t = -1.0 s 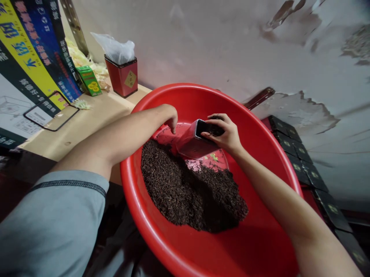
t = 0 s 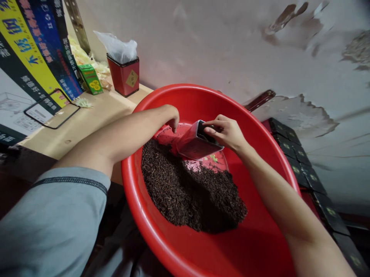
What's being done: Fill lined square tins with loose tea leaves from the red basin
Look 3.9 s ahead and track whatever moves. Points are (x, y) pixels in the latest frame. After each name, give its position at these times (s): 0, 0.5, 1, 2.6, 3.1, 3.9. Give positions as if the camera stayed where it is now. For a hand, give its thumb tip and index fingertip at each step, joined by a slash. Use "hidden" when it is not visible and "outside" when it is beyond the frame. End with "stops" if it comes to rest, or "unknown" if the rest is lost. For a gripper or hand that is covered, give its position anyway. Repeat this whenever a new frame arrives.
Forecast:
handful of dark tea leaves: hidden hidden hidden hidden (166, 188) (222, 126)
left hand: (179, 137)/(170, 129) (172, 133)/(170, 130) (173, 134)/(170, 128) unknown
right hand: (203, 127)/(203, 125) (212, 130)/(207, 117) (182, 224)/(151, 191) (171, 205)/(154, 193) (171, 199)/(157, 191) (211, 141)/(214, 119)

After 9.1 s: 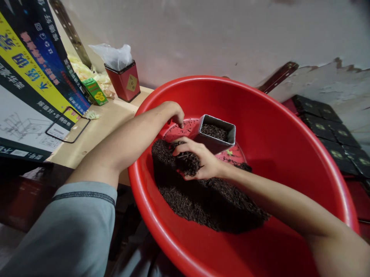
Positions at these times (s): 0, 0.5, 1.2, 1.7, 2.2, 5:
handful of dark tea leaves: (187, 162) (229, 121) (224, 126) (219, 127) hidden hidden
left hand: (183, 133)/(179, 124) (184, 135)/(180, 126) (200, 117)/(202, 118) (201, 116)/(205, 118) (221, 140)/(232, 119) (199, 103)/(209, 106)
right hand: (180, 181)/(174, 156) (214, 132)/(222, 111) (212, 130)/(212, 120) (211, 131)/(208, 120) (219, 142)/(212, 125) (209, 136)/(197, 137)

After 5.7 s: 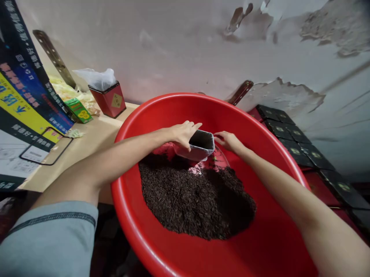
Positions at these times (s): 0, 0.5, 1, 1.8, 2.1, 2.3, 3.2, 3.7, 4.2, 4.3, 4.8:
red square tin with plastic liner: (197, 145) (198, 101) (195, 126) (193, 138) (192, 138) (192, 138) (190, 146) (186, 150) stops
handful of dark tea leaves: hidden hidden hidden hidden hidden hidden hidden (172, 198) (176, 194) (178, 189) (196, 139)
left hand: (187, 149)/(202, 124) (184, 112)/(189, 63) (190, 134)/(196, 100) (185, 146)/(199, 116) (187, 146)/(199, 118) (191, 140)/(198, 115) (178, 153)/(197, 122) (187, 128)/(181, 116) (174, 133)/(178, 123) (172, 133)/(178, 123) (167, 134)/(175, 124)
right hand: (214, 138)/(212, 136) (180, 140)/(180, 134) (152, 165)/(147, 159) (183, 175)/(175, 162) (179, 180)/(172, 165) (174, 200)/(166, 173) (174, 209)/(164, 193) (174, 210)/(163, 196) (174, 206)/(164, 196) (175, 201)/(166, 191) (187, 152)/(185, 140)

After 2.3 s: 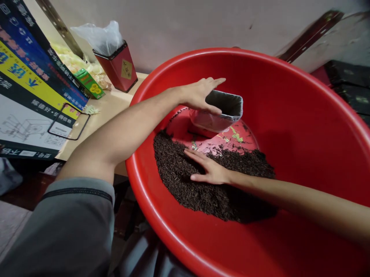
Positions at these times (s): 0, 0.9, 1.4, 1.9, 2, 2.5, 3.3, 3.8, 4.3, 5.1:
red square tin with plastic liner: (218, 112) (215, 123) (209, 128) stops
handful of dark tea leaves: hidden hidden (188, 177) (194, 176) (197, 172) (228, 113) (210, 118) (207, 119) hidden hidden
left hand: (216, 116)/(228, 81) (198, 131)/(225, 91) (212, 99)/(204, 83) (193, 107)/(199, 94) (191, 107)/(198, 95) (185, 108)/(194, 96) (183, 111)/(189, 100) (189, 109)/(190, 102) (189, 107)/(188, 101) unknown
right hand: (191, 180)/(182, 152) (190, 188)/(180, 172) (189, 188)/(179, 174) (191, 187)/(181, 177) (193, 183)/(183, 173) (214, 130)/(210, 114) (205, 124)/(196, 120) (211, 118)/(199, 111) (185, 203)/(157, 164) (177, 187)/(162, 170)

